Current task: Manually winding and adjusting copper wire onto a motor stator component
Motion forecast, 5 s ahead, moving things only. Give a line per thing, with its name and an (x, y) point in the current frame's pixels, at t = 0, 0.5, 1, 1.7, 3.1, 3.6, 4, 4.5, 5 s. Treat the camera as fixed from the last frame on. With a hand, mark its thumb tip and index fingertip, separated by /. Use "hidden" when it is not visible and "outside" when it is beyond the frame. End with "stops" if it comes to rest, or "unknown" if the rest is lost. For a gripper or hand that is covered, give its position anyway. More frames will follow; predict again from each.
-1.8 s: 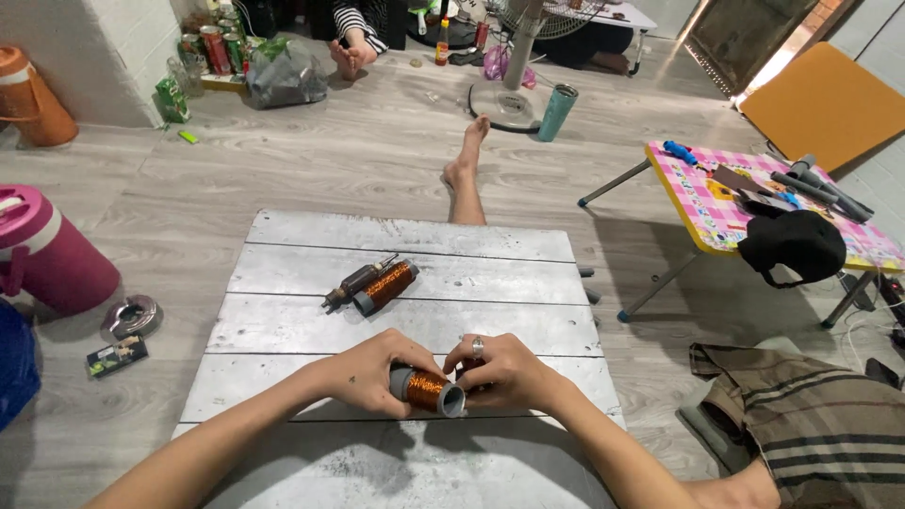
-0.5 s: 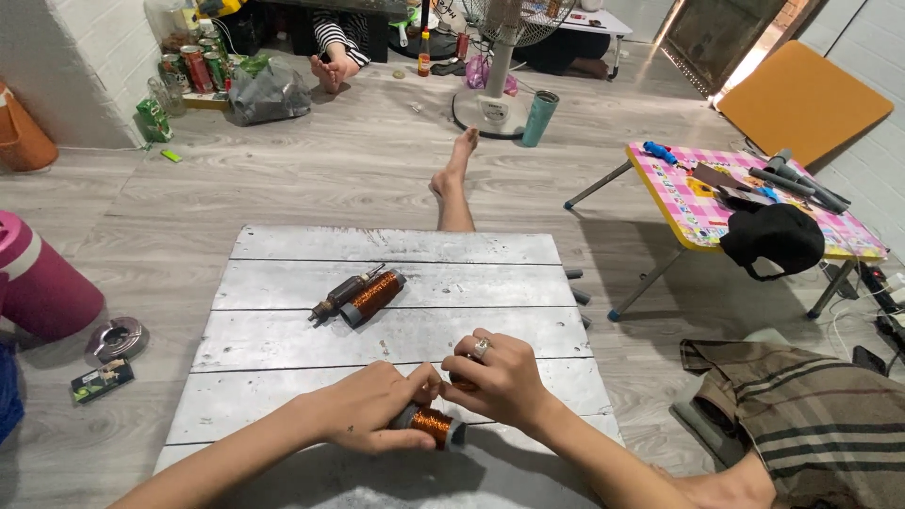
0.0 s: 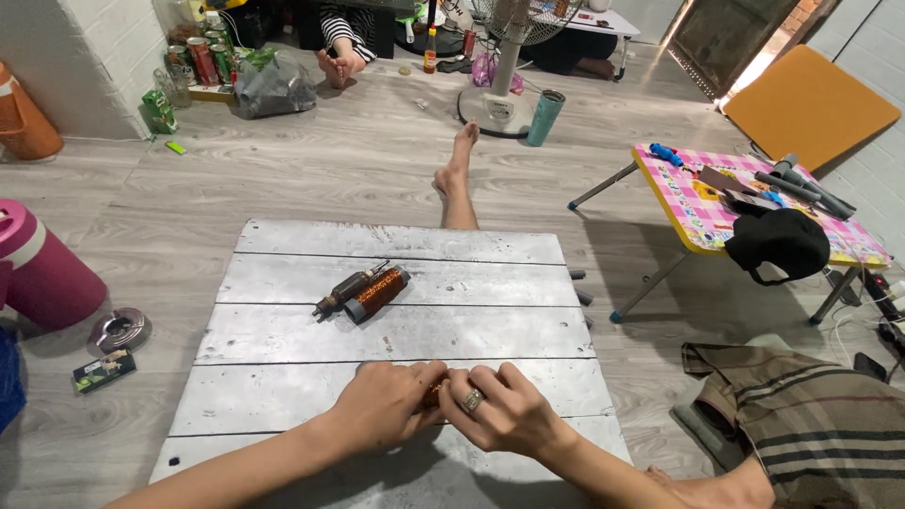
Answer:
grey elbow pipe wound with copper wire: (431, 392) (410, 344) (392, 319) (379, 322) (414, 366) (421, 423) (408, 351) (421, 353) (420, 406)
small bundle of copper wire: hidden (460, 430) (454, 417) hidden (468, 389) (469, 382) (470, 377) (471, 371) (488, 353)
left hand: (449, 408)/(434, 375) (429, 356)/(413, 320) (393, 329)/(390, 299) (368, 311)/(379, 303) (415, 383)/(428, 360) (418, 439)/(438, 377) (417, 379)/(409, 341) (416, 373)/(425, 338) (415, 423)/(426, 391)
right hand: (452, 385)/(446, 383) (439, 436)/(448, 436) (448, 422)/(409, 388) (446, 358)/(452, 381) (436, 386)/(424, 383) (435, 400)/(451, 406) (438, 401)/(437, 406) (449, 371)/(443, 374) (461, 345)/(460, 353)

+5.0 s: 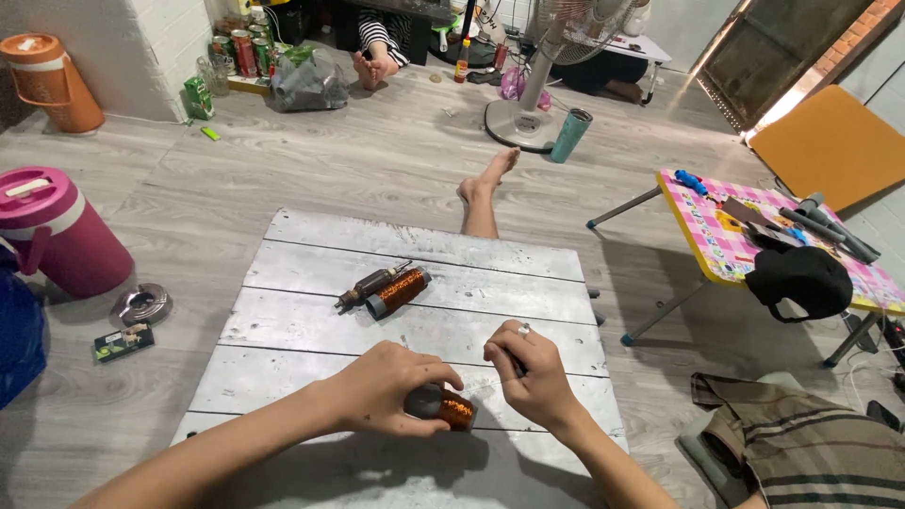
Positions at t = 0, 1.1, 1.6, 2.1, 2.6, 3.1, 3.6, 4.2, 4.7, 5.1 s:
grey elbow pipe wound with copper wire: (444, 407) (441, 386) (449, 353) (448, 434) (437, 366) (447, 355) (446, 366) (447, 383) (425, 325) (433, 339)
small bundle of copper wire: (515, 362) (492, 401) hidden hidden hidden hidden hidden hidden hidden hidden
left hand: (438, 424)/(451, 393) (439, 398)/(436, 374) (443, 367)/(443, 321) (436, 451)/(459, 403) (433, 383)/(448, 345) (450, 373)/(457, 336) (441, 361)/(458, 343) (443, 395)/(452, 365) (429, 338)/(432, 300) (435, 351)/(445, 319)
right hand: (488, 351)/(486, 359) (471, 386)/(469, 392) (466, 400)/(454, 395) (465, 409)/(473, 412) (468, 395)/(466, 384) (461, 392)/(464, 388) (479, 380)/(474, 401) (471, 388)/(475, 393) (464, 390)/(452, 383) (467, 364)/(456, 386)

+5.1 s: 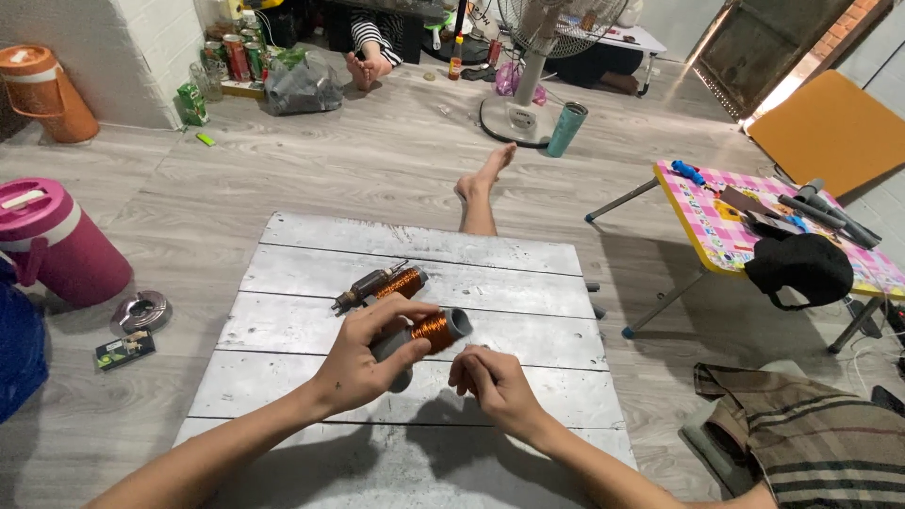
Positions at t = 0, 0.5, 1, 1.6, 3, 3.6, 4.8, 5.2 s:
grey elbow pipe wound with copper wire: (427, 334) (440, 373) (440, 354) (434, 456) (452, 451) (454, 384) (435, 360) (448, 391)
left hand: (430, 346)/(439, 313) (437, 387)/(441, 358) (441, 372)/(439, 343) (422, 470)/(434, 451) (447, 472)/(445, 431) (457, 401)/(455, 367) (436, 378)/(452, 352) (442, 414)/(455, 381)
right hand: (463, 359)/(452, 381) (465, 387)/(470, 397) (461, 392)/(449, 385) (468, 417)/(466, 420) (467, 387)/(480, 390) (476, 395)/(485, 399) (473, 368)/(479, 382) (465, 366)/(473, 361)

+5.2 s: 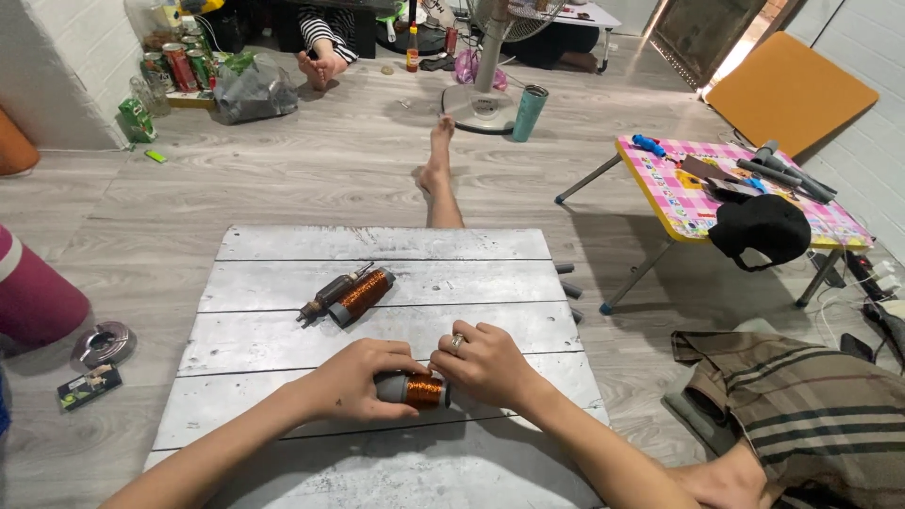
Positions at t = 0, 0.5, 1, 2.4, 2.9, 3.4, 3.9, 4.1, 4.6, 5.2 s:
grey elbow pipe wound with copper wire: (416, 390) (416, 392) (416, 386) (419, 434) (410, 390) (398, 361) (396, 355) (398, 365) (409, 447) (397, 360)
small bundle of copper wire: hidden hidden hidden hidden hidden (459, 393) (459, 397) (442, 414) (447, 406) (453, 397)
left hand: (411, 414)/(422, 379) (412, 410)/(430, 375) (416, 404)/(436, 368) (408, 453)/(424, 422) (390, 407)/(415, 392) (386, 380)/(406, 356) (406, 377)/(400, 336) (406, 394)/(406, 349) (403, 475)/(419, 443) (396, 377)/(397, 342)
right hand: (432, 363)/(438, 357) (444, 378)/(444, 370) (433, 395)/(439, 389) (432, 399)/(457, 395) (438, 387)/(440, 380) (433, 396)/(424, 376) (433, 383)/(414, 392) (431, 393)/(419, 419) (432, 397)/(455, 395) (423, 388)/(419, 377)

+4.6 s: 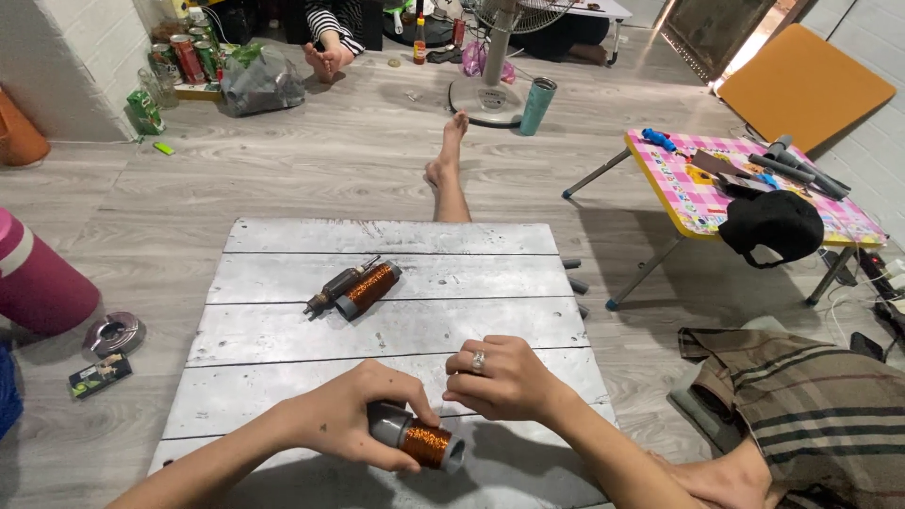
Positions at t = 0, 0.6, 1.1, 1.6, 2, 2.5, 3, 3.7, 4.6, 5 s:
grey elbow pipe wound with copper wire: (419, 440) (407, 353) (392, 336) (395, 352) (398, 365) (426, 394) (405, 349) (420, 389) (404, 346) (422, 412)
small bundle of copper wire: (456, 400) (462, 390) (466, 376) (471, 395) (471, 360) (473, 371) (475, 383) hidden hidden hidden
left hand: (412, 468)/(428, 436) (405, 370)/(406, 335) (405, 359)/(396, 316) (401, 382)/(399, 334) (403, 383)/(409, 339) (431, 402)/(430, 376) (416, 373)/(416, 327) (410, 386)/(438, 364) (416, 362)/(417, 328) (423, 452)/(441, 401)
right hand: (441, 391)/(464, 388) (432, 382)/(428, 370) (434, 368)/(414, 366) (459, 371)/(465, 387) (433, 361)/(444, 379) (456, 355)/(468, 362) (445, 371)/(435, 368) (465, 380)/(470, 384) (426, 386)/(433, 391) (461, 411)/(445, 402)

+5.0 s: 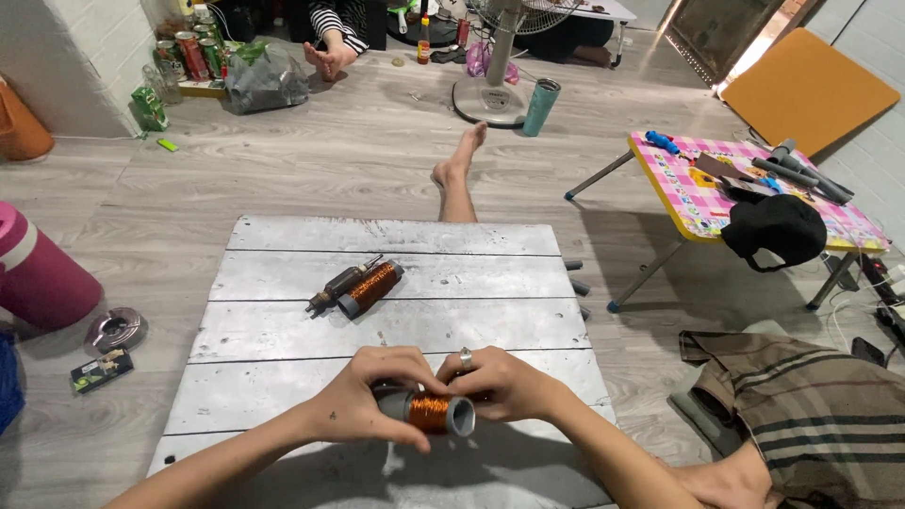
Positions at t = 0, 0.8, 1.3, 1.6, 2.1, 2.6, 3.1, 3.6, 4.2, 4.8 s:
grey elbow pipe wound with copper wire: (424, 411) (421, 369) (396, 329) (409, 355) (418, 428) (411, 349) (430, 427) (429, 428) (419, 402) (427, 392)
left hand: (425, 451)/(444, 400) (431, 428)/(426, 392) (414, 352)/(396, 313) (420, 382)/(419, 340) (405, 454)/(425, 411) (421, 370)/(423, 328) (429, 460)/(442, 419) (418, 450)/(429, 402) (428, 419)/(443, 369) (413, 412)/(437, 387)
right hand: (463, 411)/(447, 402) (438, 403)/(434, 403) (438, 383)/(433, 380) (444, 372)/(442, 367) (456, 380)/(452, 380) (443, 382)/(433, 365) (448, 422)/(436, 421) (447, 401)/(459, 400) (439, 401)/(436, 391) (434, 406)/(420, 394)

